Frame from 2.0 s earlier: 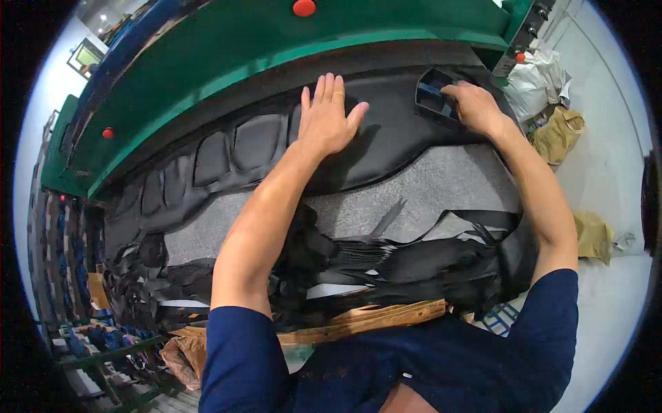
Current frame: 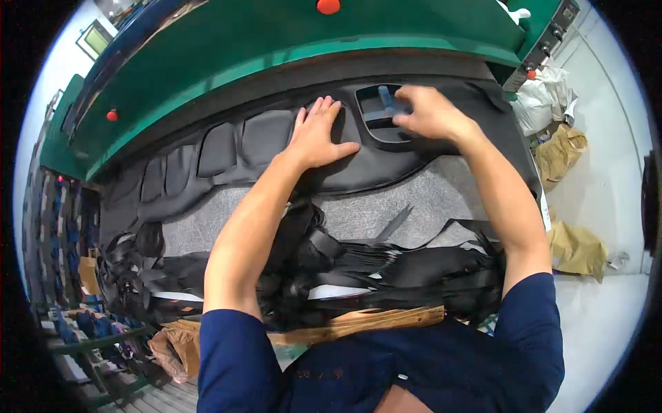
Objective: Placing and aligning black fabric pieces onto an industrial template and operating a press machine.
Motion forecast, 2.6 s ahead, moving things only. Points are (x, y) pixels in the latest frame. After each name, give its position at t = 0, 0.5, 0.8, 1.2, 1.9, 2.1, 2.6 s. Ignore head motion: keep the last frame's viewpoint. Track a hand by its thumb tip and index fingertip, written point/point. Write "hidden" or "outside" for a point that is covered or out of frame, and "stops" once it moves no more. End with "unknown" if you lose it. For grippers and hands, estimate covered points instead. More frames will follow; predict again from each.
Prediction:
sliding press table with wooden edge, grey mat and black fabric: (331, 217) (331, 217) (331, 217) (331, 217) (262, 215) (264, 215) (259, 219)
right hand: (400, 115)/(401, 99) (416, 103)/(416, 100) (412, 101)/(411, 99) (424, 100)/(421, 101) (386, 300)/(388, 303) (393, 302)/(392, 307) (396, 297)/(394, 300)

